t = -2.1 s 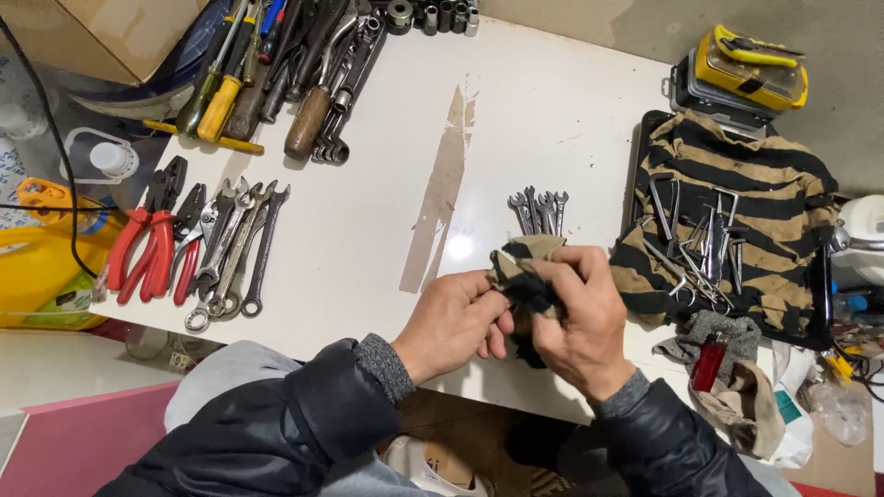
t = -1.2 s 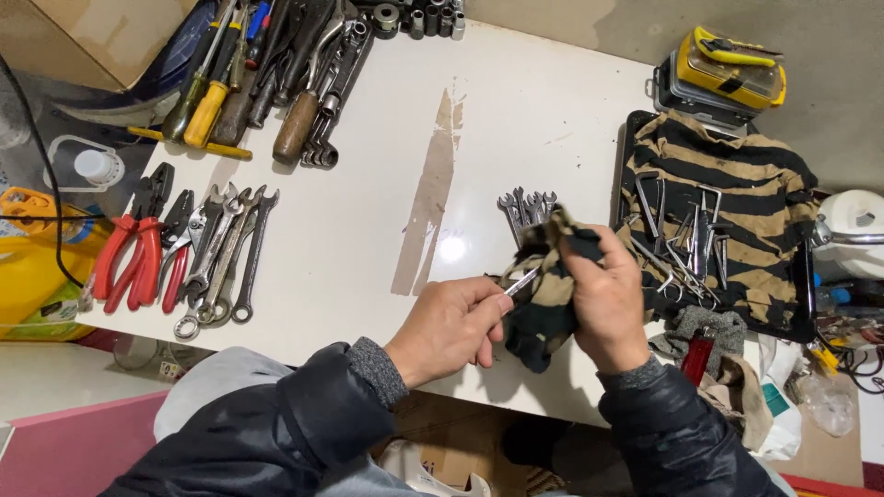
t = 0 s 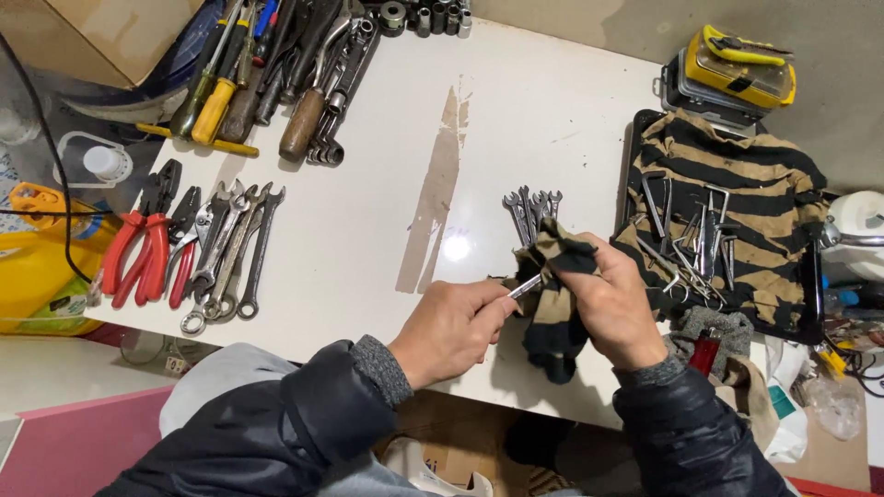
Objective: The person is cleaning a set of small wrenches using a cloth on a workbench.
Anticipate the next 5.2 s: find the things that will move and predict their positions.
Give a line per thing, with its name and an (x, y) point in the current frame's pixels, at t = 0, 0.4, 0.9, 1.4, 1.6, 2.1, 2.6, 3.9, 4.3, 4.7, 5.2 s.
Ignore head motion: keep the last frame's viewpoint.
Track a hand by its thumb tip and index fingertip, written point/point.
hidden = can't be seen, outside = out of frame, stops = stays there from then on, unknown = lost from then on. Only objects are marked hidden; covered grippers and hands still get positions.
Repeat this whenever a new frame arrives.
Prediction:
small silver wrench: (528, 284) (522, 281) (510, 265) (508, 261) (516, 263) (508, 264) (493, 249) (497, 224) (464, 210) (487, 242) (513, 278)
black and tan striped rag: (555, 291) (548, 289) (528, 292) (536, 298) (584, 248) (567, 250) (526, 273) (490, 274) (543, 276) (500, 286) (532, 254)
left hand: (504, 300)/(511, 321) (505, 299)/(508, 303) (491, 284)/(503, 293) (490, 277)/(502, 290) (495, 283)/(507, 298) (492, 280)/(504, 299) (481, 266)/(493, 274) (482, 240)/(496, 254) (454, 231)/(465, 241) (493, 292)/(508, 308) (505, 289)/(515, 302)
right hand: (554, 255)/(549, 253) (563, 252)/(558, 250) (542, 277)/(538, 255) (537, 302)/(541, 272) (614, 217)/(597, 217) (571, 233)/(578, 236) (549, 267)/(535, 248) (504, 302)/(510, 275) (601, 241)/(583, 232) (511, 273)/(507, 261) (548, 258)/(552, 241)

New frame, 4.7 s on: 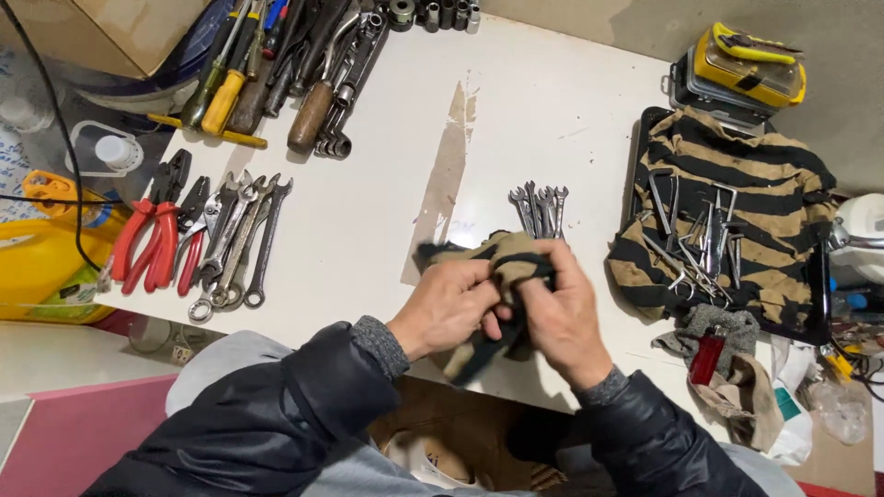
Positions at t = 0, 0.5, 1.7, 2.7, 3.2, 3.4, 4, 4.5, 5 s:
small silver wrench: (492, 236) (518, 272) (522, 268) (522, 278) (525, 273) (527, 261) (528, 255) (528, 265) (531, 268)
black and tan striped rag: (504, 280) (537, 249) (543, 281) (530, 281) (539, 276) (544, 268) (552, 275) (541, 272) (542, 268)
left hand: (498, 286)/(512, 302) (509, 283)/(519, 296) (497, 286)/(495, 292) (493, 294)/(504, 287) (503, 281)/(515, 292) (504, 276)/(519, 286) (510, 272)/(525, 280) (517, 277)/(530, 287) (518, 278)/(528, 295)
right hand: (516, 267)/(512, 255) (553, 253)/(557, 237) (578, 245)/(568, 238) (568, 252)/(562, 241) (560, 251)/(557, 240) (576, 245)/(580, 233) (570, 238)/(562, 227) (548, 260)/(548, 262) (551, 255)/(546, 247)

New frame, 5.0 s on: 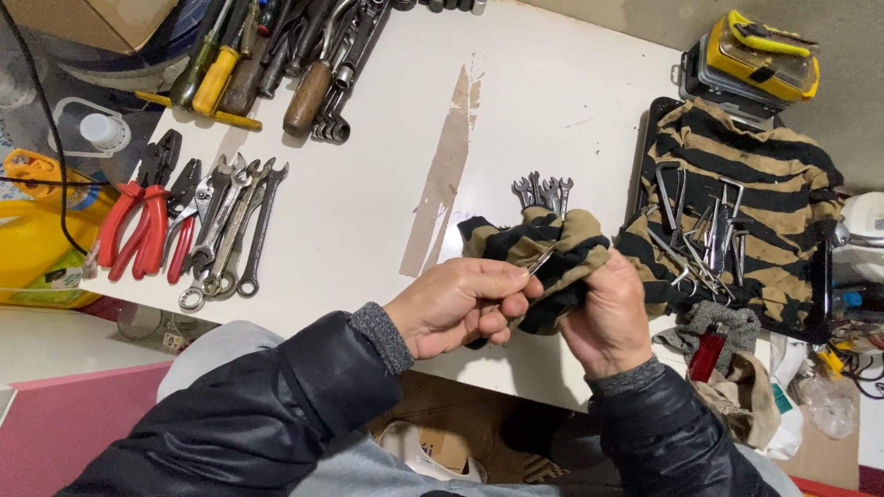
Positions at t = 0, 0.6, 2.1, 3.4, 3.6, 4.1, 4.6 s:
small silver wrench: (540, 262) (536, 271) (516, 283) (531, 271) (526, 284) (528, 262) (526, 267)
black and tan striped rag: (551, 262) (551, 252) (540, 319) (553, 272) (544, 282) (562, 269) (560, 265)
left hand: (527, 272)/(535, 290) (521, 282)/(537, 294) (497, 280)/(502, 296) (508, 285)/(514, 308) (507, 295)/(507, 300) (502, 278)/(511, 293) (504, 282)/(504, 300)
right hand: (561, 249)/(556, 241) (563, 243)/(564, 234) (559, 284)/(536, 280) (572, 246)/(568, 238) (563, 265)/(557, 264) (582, 245)/(578, 241) (593, 240)/(596, 220)

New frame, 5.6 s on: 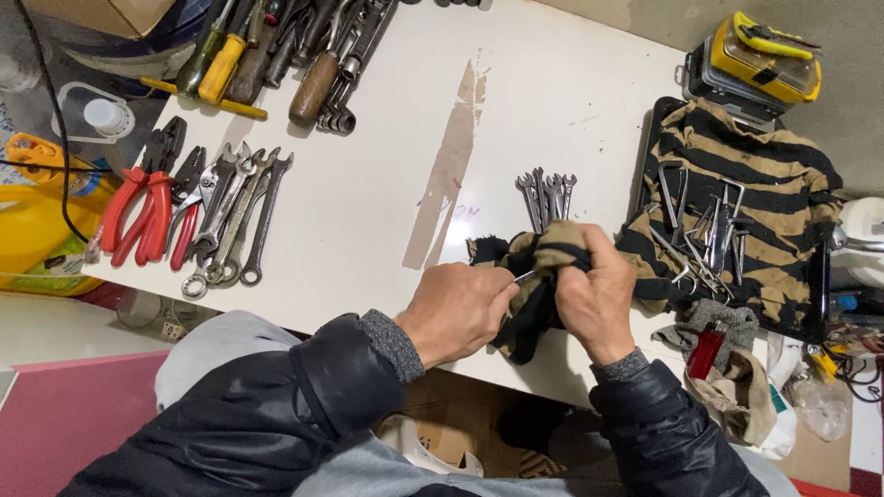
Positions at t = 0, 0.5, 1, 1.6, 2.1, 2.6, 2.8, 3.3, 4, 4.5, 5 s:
small silver wrench: (525, 276) (523, 274) (522, 269) (525, 266) (527, 263) (517, 272) (526, 266) (542, 255) (542, 262) (543, 262) (543, 271)
black and tan striped rag: (537, 280) (534, 272) (542, 271) (533, 269) (548, 269) (529, 269) (546, 266) (556, 258) (549, 262) (545, 262) (552, 262)
left hand: (512, 286)/(504, 303) (498, 291)/(497, 298) (491, 288)/(493, 296) (493, 289)/(498, 290) (495, 274)/(493, 296) (502, 281)/(500, 292) (506, 278)/(505, 286) (519, 265)/(534, 282) (532, 266)/(541, 285) (527, 268)/(531, 287) (534, 275)/(536, 298)
right hand: (564, 256)/(544, 235) (551, 261)/(540, 247) (554, 258)/(549, 238) (550, 263)/(543, 251) (577, 244)/(573, 238) (533, 259)/(536, 239) (570, 244)/(579, 220) (565, 239)/(571, 228) (555, 249)/(559, 268) (546, 267)/(545, 259) (551, 257)/(558, 256)

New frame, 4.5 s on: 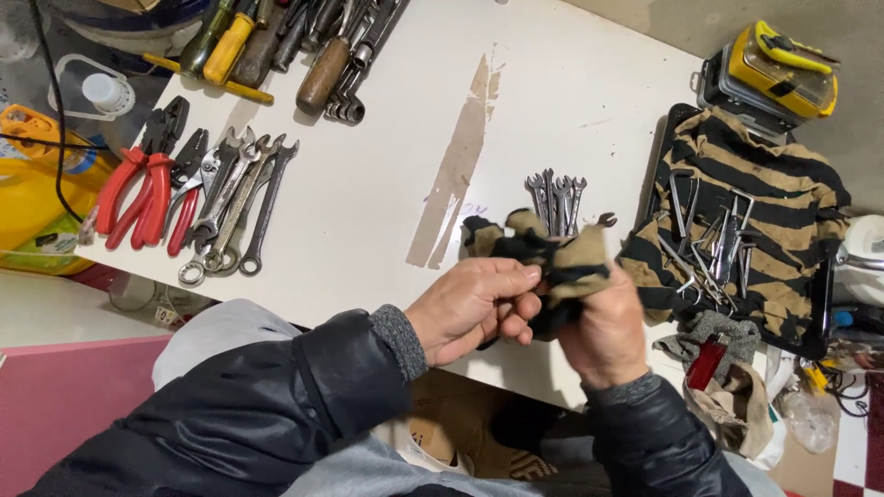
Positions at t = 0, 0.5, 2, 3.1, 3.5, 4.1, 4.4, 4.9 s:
small silver wrench: (554, 266) (555, 276) (554, 265) (549, 268) (556, 274) (543, 252) stops
black and tan striped rag: (557, 266) (566, 268) (571, 275) (566, 285) (571, 286) (569, 287) (569, 252) (583, 264)
right hand: (557, 272)/(557, 264) (565, 262)/(572, 262) (579, 257)/(579, 269) (574, 266)/(580, 277) (577, 261)/(583, 269) (586, 265)/(588, 251) (572, 261)/(575, 254) (616, 236)/(610, 228)

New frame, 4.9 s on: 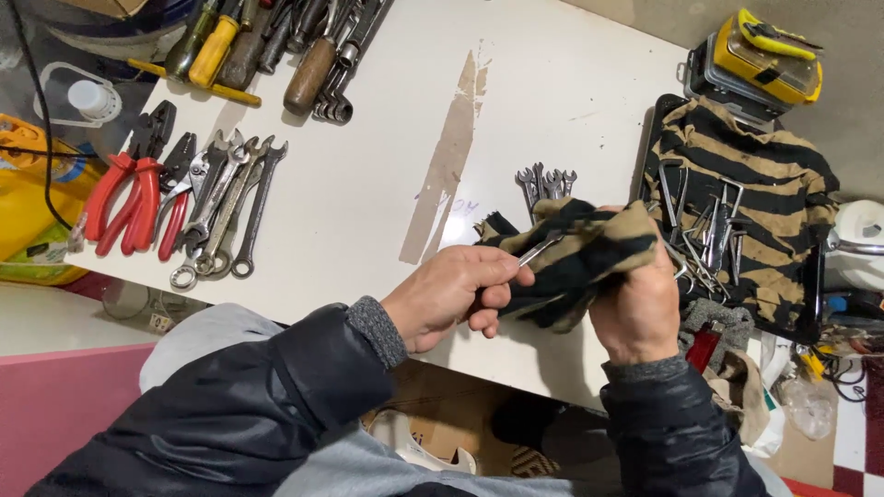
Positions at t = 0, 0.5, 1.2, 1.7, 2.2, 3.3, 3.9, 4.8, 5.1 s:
small silver wrench: (536, 251) (543, 267) (538, 267) (548, 266) hidden (531, 282) (537, 282) (533, 275) (532, 274)
black and tan striped rag: (572, 257) (560, 272) (549, 280) (557, 287) (553, 290) (546, 297) (552, 303) (549, 287) (548, 288)
left hand: (512, 265)/(528, 281) (524, 275)/(533, 294) (505, 286)/(508, 298) (509, 285)/(527, 274) (513, 287)/(516, 293) (520, 275)/(513, 293) (526, 281)/(516, 293) (522, 275)/(526, 294) (521, 276)/(524, 290)
right hand: (603, 228)/(597, 220) (576, 246)/(579, 230) (574, 248)/(557, 247) (579, 256)/(567, 252) (562, 280)/(557, 275) (552, 284)/(543, 266) (555, 279)/(552, 262) (562, 260)/(557, 245) (560, 280)/(550, 262)

